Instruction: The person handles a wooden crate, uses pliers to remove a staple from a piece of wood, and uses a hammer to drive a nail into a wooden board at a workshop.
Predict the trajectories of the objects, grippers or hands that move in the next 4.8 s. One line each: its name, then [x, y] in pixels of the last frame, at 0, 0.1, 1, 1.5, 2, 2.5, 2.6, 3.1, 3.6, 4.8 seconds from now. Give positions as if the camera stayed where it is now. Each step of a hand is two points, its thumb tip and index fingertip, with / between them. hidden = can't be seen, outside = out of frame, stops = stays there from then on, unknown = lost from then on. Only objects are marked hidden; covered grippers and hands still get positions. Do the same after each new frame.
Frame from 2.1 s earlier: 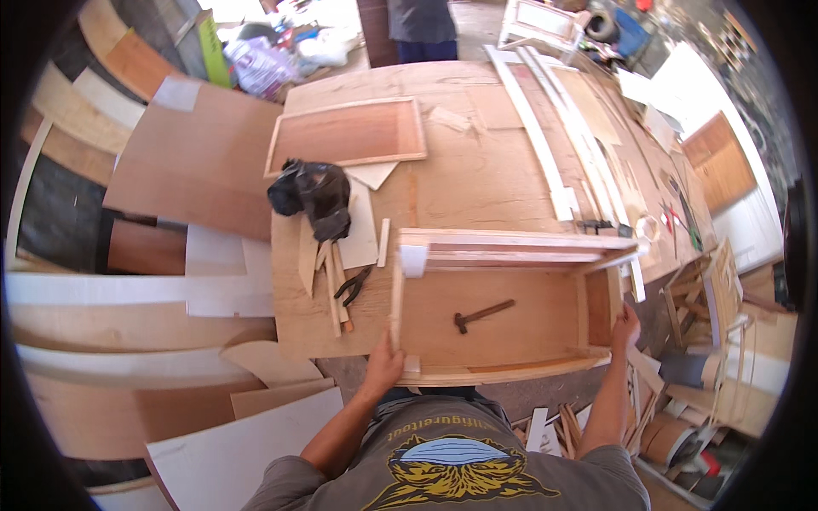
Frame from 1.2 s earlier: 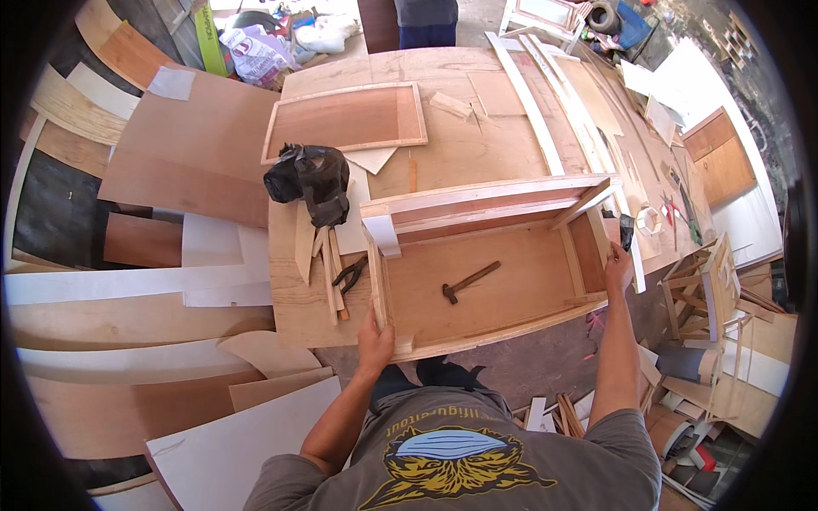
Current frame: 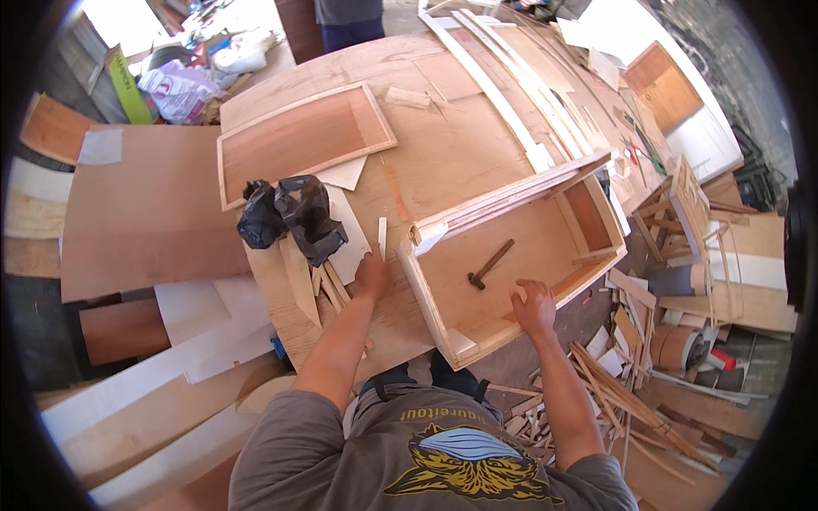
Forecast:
open wooden crate: [511, 255] [512, 257] [512, 243] [518, 224] stops
long white-faced wooden board: hidden hidden [566, 435] [566, 435] [566, 435] [566, 435] [566, 435] [566, 435] [556, 432] [624, 440]
left hand: [387, 264]/[376, 248] [386, 260]/[375, 242] [470, 301]/[459, 268] [562, 395]/[567, 377] [574, 411]/[570, 403] [584, 397]/[580, 390] [587, 399]/[584, 392] [577, 421]/[582, 413] [564, 415]/[568, 409] [636, 389]/[629, 380]
right hand: [514, 292]/[520, 281] [516, 291]/[522, 281] [535, 323]/[546, 316] [574, 398]/[585, 391] [577, 422]/[585, 419] [579, 424]/[583, 423] [578, 425]/[581, 425] [557, 428]/[549, 433] [551, 428]/[541, 432] [606, 440]/[606, 435]

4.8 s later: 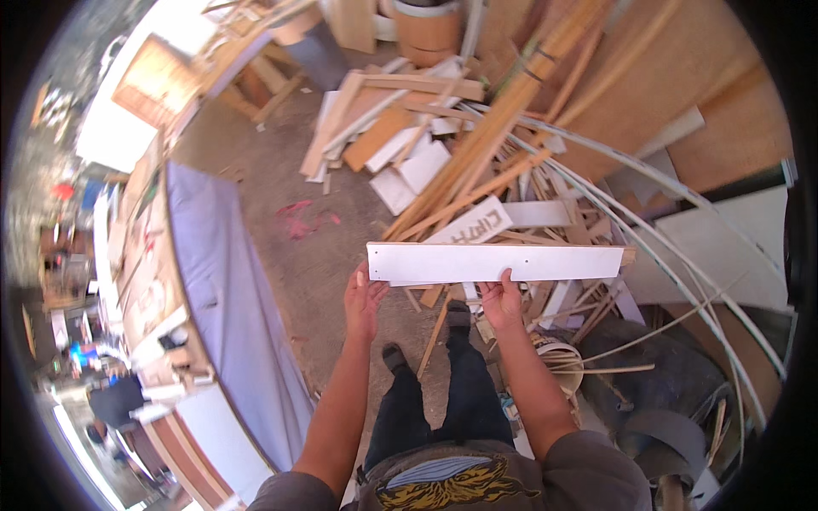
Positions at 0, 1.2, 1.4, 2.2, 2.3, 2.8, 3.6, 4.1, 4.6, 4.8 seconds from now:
long white-faced wooden board: [498, 263] [197, 492] [191, 488] [176, 469] [176, 469] [186, 476] stops
left hand: [360, 277]/[361, 266] outside outside outside outside outside/[233, 508] outside/[233, 509] outside stops
right hand: [507, 268]/[502, 258] [203, 464]/[198, 459] [187, 459]/[189, 454] [172, 435]/[171, 428] [172, 436]/[171, 428] [170, 432]/[168, 423] stops

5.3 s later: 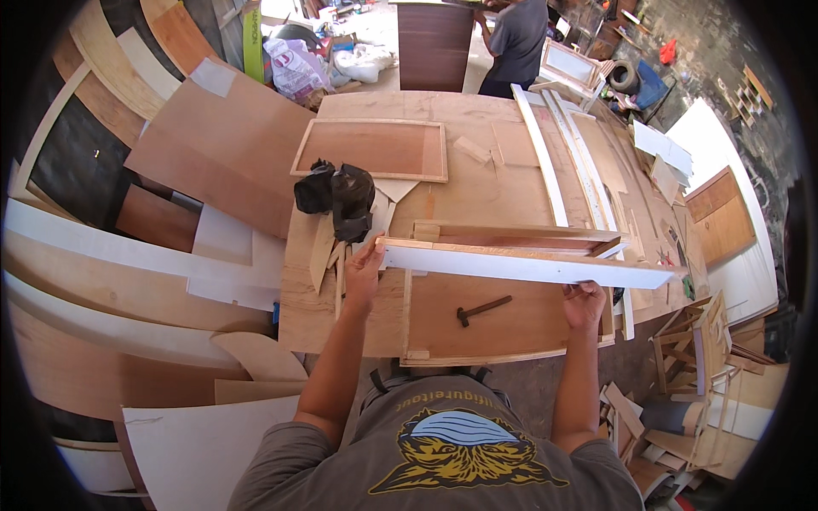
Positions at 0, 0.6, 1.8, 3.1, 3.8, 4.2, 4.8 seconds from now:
long white-faced wooden board: [524, 263] [459, 318] [289, 314] [320, 359] [302, 403] [297, 406] [303, 412]
wooden-handled hammer: [483, 308] [483, 308] [483, 308] [485, 303] [387, 344] [382, 353] [362, 361]
left hand: [381, 244]/[383, 233] [354, 276]/[379, 276] [226, 270]/[237, 259] [320, 346]/[316, 351] [323, 373]/[315, 379] [319, 379]/[311, 386] [318, 387]/[310, 396]
right hand: [585, 286]/[587, 272] [491, 330]/[480, 314] [413, 382]/[412, 373] [481, 306]/[481, 299] [382, 353]/[389, 345] [379, 366]/[386, 359] [365, 374]/[374, 358]

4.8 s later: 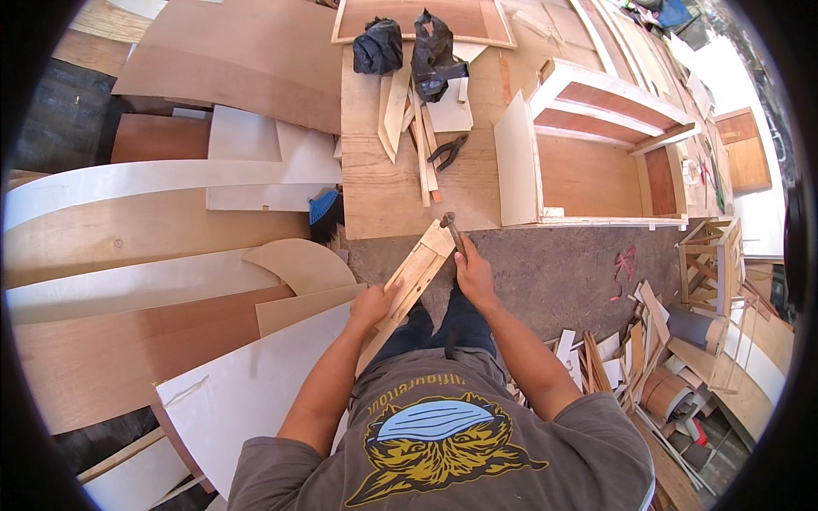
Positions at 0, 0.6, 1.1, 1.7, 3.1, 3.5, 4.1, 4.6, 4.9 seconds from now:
wooden-handled hammer: [456, 238] [453, 234] [446, 237] [448, 232] [451, 240] [449, 240] [471, 239] [475, 241] [469, 250]
right hand: [459, 253]/[465, 233] [457, 251]/[462, 229] [453, 254]/[458, 232] [453, 254]/[459, 230] [460, 252]/[465, 228] [451, 256]/[456, 233] [472, 260]/[476, 237] [477, 260]/[484, 236] [472, 267]/[477, 244]

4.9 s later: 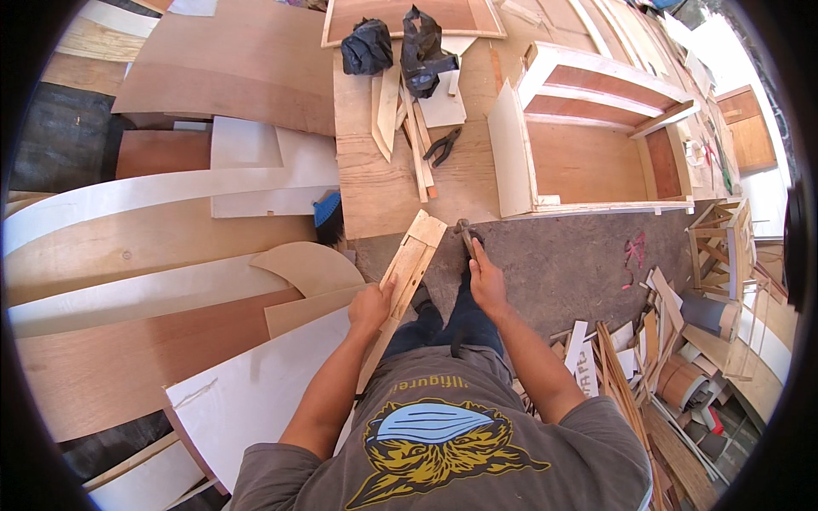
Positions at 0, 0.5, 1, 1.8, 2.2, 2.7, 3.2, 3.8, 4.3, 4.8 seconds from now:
long white-faced wooden board: [387, 310] [388, 310] [388, 310] [386, 313] [385, 314] [385, 310] [383, 311] [379, 309] [361, 323] [366, 323]
wooden-handled hammer: [468, 243] [458, 234] [460, 220] [449, 230] [444, 230] [457, 225] [455, 216] [460, 220] [434, 220] [415, 229]
right hand: [473, 261]/[477, 237] [461, 249]/[468, 227] [460, 245]/[464, 221] [456, 243]/[462, 218] [451, 247]/[453, 224] [462, 241]/[466, 217] [456, 246]/[460, 221] [461, 240]/[465, 216] [445, 234]/[448, 213] [430, 243]/[430, 221]

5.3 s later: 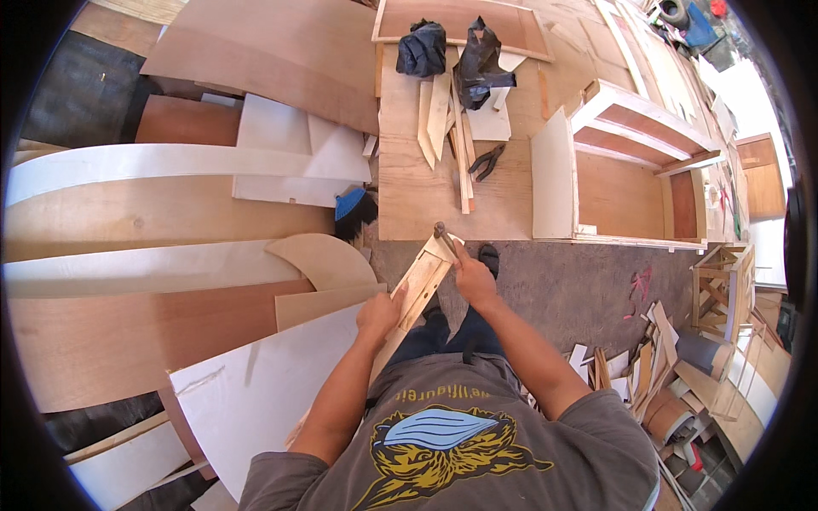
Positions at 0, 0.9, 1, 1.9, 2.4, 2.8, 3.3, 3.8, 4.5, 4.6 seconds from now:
long white-faced wooden board: [390, 326] [391, 317] [391, 316] [399, 294] [393, 283] [395, 290] [392, 297] [392, 297] [383, 290] [382, 283]
wooden-handled hammer: [451, 245] [499, 208] [500, 209] [494, 201] stops
black pliers: [486, 161] [486, 161] [486, 161] [486, 161] [488, 160] [484, 175] [439, 224] [439, 219] [441, 219] [448, 219]
left hand: [404, 287]/[388, 307] [407, 292]/[396, 315] [409, 297]/[398, 318] [404, 264]/[404, 284] [394, 251]/[397, 268] [395, 264]/[398, 283] [394, 265]/[395, 283] [394, 264]/[392, 280] [396, 261]/[383, 274] [398, 256]/[383, 271]
right hand: [459, 259]/[460, 236] [495, 229]/[501, 211] [488, 227]/[496, 211] [447, 221]/[455, 217] [476, 167]/[503, 167] [482, 173]/[485, 178] [441, 226]/[440, 231] [437, 238]/[454, 224] [451, 242]/[456, 226] [454, 244]/[460, 226]

